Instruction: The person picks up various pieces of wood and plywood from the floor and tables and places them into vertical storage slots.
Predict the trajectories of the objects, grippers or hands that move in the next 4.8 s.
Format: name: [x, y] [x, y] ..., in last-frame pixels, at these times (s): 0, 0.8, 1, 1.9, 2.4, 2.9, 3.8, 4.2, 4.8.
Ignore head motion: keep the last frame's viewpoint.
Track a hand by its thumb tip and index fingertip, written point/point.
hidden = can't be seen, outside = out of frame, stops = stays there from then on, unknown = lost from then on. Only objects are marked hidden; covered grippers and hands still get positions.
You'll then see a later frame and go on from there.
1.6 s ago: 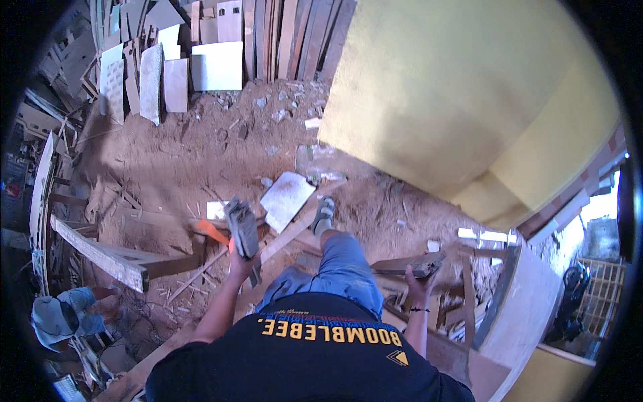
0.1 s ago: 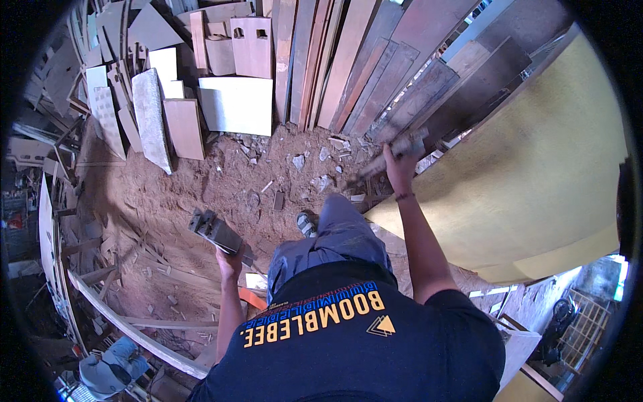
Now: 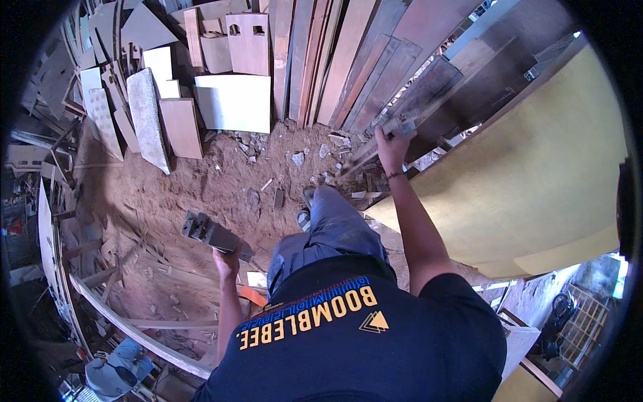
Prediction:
weathered wooden plank: [382, 146] [349, 65] [350, 61] [349, 51] [343, 59] stops
bundle of dark wooden planks: [214, 234] [205, 179] [201, 173] [202, 157] [206, 148] [193, 137] [329, 62] [406, 85] [416, 80]
left hand: [239, 240]/[227, 232] [230, 185]/[218, 176] [229, 177]/[217, 168] [228, 167]/[218, 158] [226, 157]/[217, 147] [210, 150]/[206, 143] [320, 80]/[329, 82] [389, 95]/[395, 93] [351, 104]/[353, 93]
right hand: [380, 129]/[399, 123] [338, 59]/[358, 63] [340, 54]/[359, 58] [343, 46]/[361, 48] [350, 51]/[367, 52] [325, 61]/[337, 62] [315, 65]/[341, 66] [385, 82]/[402, 94] [400, 85]/[414, 96]

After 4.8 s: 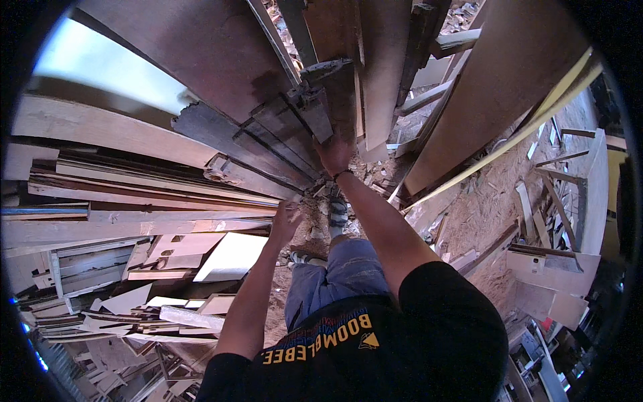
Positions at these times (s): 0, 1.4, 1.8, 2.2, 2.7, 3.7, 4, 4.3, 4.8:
bundle of dark wooden planks: [314, 113] [325, 146] [323, 118] [317, 114] [318, 114] [329, 116] [343, 120] [352, 107] [359, 99]
narrow grey wooden plank: hidden [276, 199] [289, 217] [293, 224] [295, 223] [302, 222] [304, 219] [303, 210] [299, 194]
left hand: [303, 218]/[291, 202] [269, 219]/[256, 202] [283, 238]/[277, 214] [289, 246]/[287, 220] [288, 242]/[288, 216] [295, 243]/[295, 217] [300, 240]/[302, 214] [296, 233]/[301, 210] [297, 201]/[297, 185]
right hand: [311, 143]/[332, 129] [319, 162]/[330, 142] [317, 135]/[336, 127] [313, 132]/[335, 123] [313, 132]/[333, 119] [313, 136]/[337, 129] [328, 139]/[352, 125] [341, 128]/[359, 115] [344, 121]/[356, 106]

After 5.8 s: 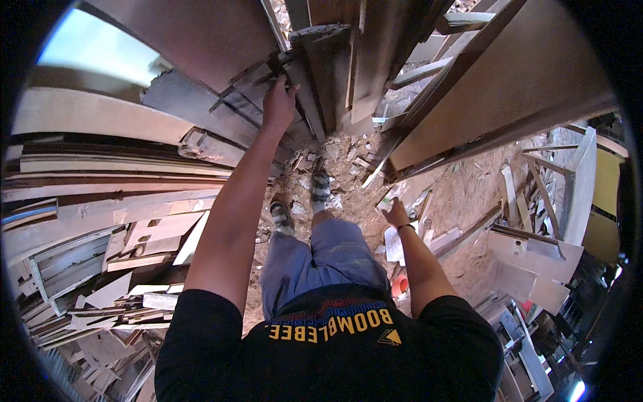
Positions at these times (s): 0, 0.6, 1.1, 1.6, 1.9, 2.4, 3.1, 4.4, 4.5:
left hand: [296, 88]/[284, 80] [254, 201]/[252, 194] [241, 236]/[234, 234] [358, 245]/[352, 241] [384, 261]/[382, 256] [374, 242]/[370, 234] [448, 221]/[442, 218] [529, 224]/[527, 220] [531, 225]/[529, 221]
right hand: [381, 211]/[393, 199] [368, 272]/[373, 268] [352, 302]/[354, 301] [362, 306]/[361, 305] [376, 312]/[375, 311] [403, 314]/[401, 313] [468, 286]/[465, 286] [495, 293]/[493, 293] [499, 290]/[497, 290]

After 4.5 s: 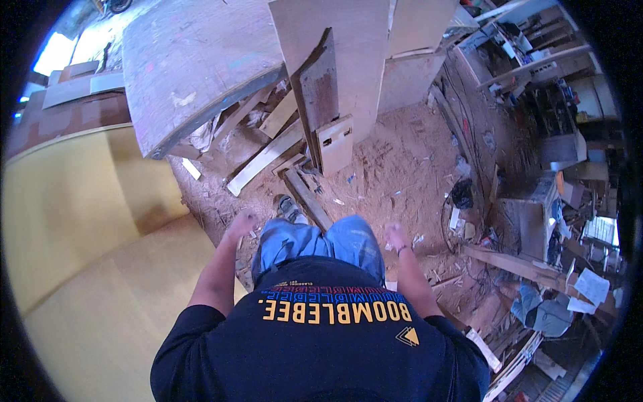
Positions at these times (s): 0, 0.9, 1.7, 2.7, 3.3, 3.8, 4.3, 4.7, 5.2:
plywood panels with two slots: [337, 145] [337, 145] [338, 146] [344, 141] [333, 126] [308, 139] [274, 182] [271, 223] [264, 226]
grey board with red stain: [320, 98] [320, 98] [320, 98] [320, 98] [320, 98] [320, 98] [328, 112] stops
left hand: [266, 218]/[263, 218] [311, 214]/[308, 216] [328, 155]/[318, 153] [324, 145]/[319, 139] [325, 152]/[310, 141] [304, 174]/[286, 166] [287, 210]/[269, 212] [287, 249]/[277, 256] [280, 250]/[269, 254]
right hand: [391, 230]/[391, 232] [364, 135]/[365, 131] [354, 140]/[354, 135] [371, 135]/[369, 132] [383, 111]/[379, 105] [366, 110]/[365, 100] [337, 74]/[341, 75] [321, 74]/[328, 65] [327, 88]/[325, 82]

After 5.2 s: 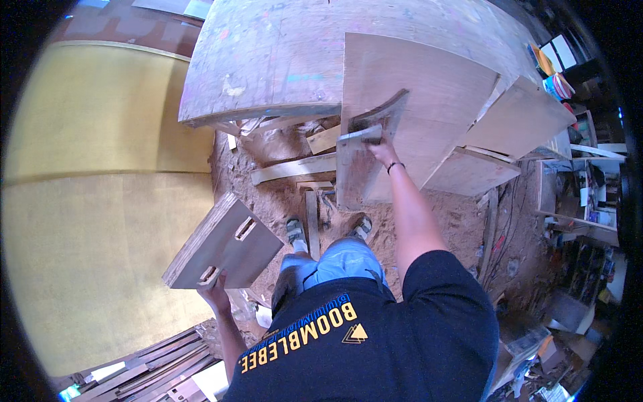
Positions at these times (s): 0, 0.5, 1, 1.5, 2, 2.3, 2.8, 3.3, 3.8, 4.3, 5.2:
plywood panels with two slots: [225, 246] [226, 246] [219, 261] [213, 360] [229, 401] outside outside outside outside [177, 400] [149, 373]
grey board with red stain: [360, 161] [345, 186] [270, 199] [192, 274] [146, 340] [147, 356] [153, 367] [148, 367] [146, 362] [142, 353] [138, 352]
left hand: [224, 273]/[214, 270] [227, 272]/[221, 267] [228, 290]/[218, 292] [230, 370]/[228, 376] outside outside outside outside outside outside [158, 381]/[158, 382]
right hand: [363, 144]/[366, 136] [364, 174]/[359, 176] [275, 195]/[270, 188] [188, 260]/[178, 256] [131, 328]/[128, 326] [136, 350]/[134, 347] [147, 363]/[147, 361] [139, 363]/[137, 358] [139, 358]/[138, 355] [134, 349]/[133, 346] [131, 352]/[133, 350]

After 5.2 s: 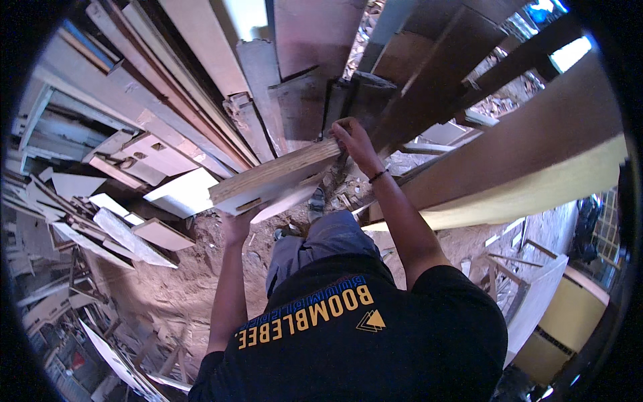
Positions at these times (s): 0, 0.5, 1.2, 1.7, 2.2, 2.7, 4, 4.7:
plywood panels with two slots: [276, 179] [324, 169] [325, 170] [355, 165] [359, 154] [356, 149] [363, 167] hidden
left hand: [261, 209]/[246, 195] [302, 185]/[294, 167] [288, 219]/[275, 200] [270, 257]/[260, 249] [272, 253]/[265, 248] [263, 250]/[257, 245] [258, 211]/[251, 215] [371, 280]/[377, 280]
right hand: [339, 124]/[337, 125] [354, 167]/[356, 133] [345, 171]/[340, 161] [366, 167]/[362, 159] [371, 145]/[375, 137] [365, 151]/[368, 138] [339, 299]/[342, 299] [339, 333]/[336, 331]

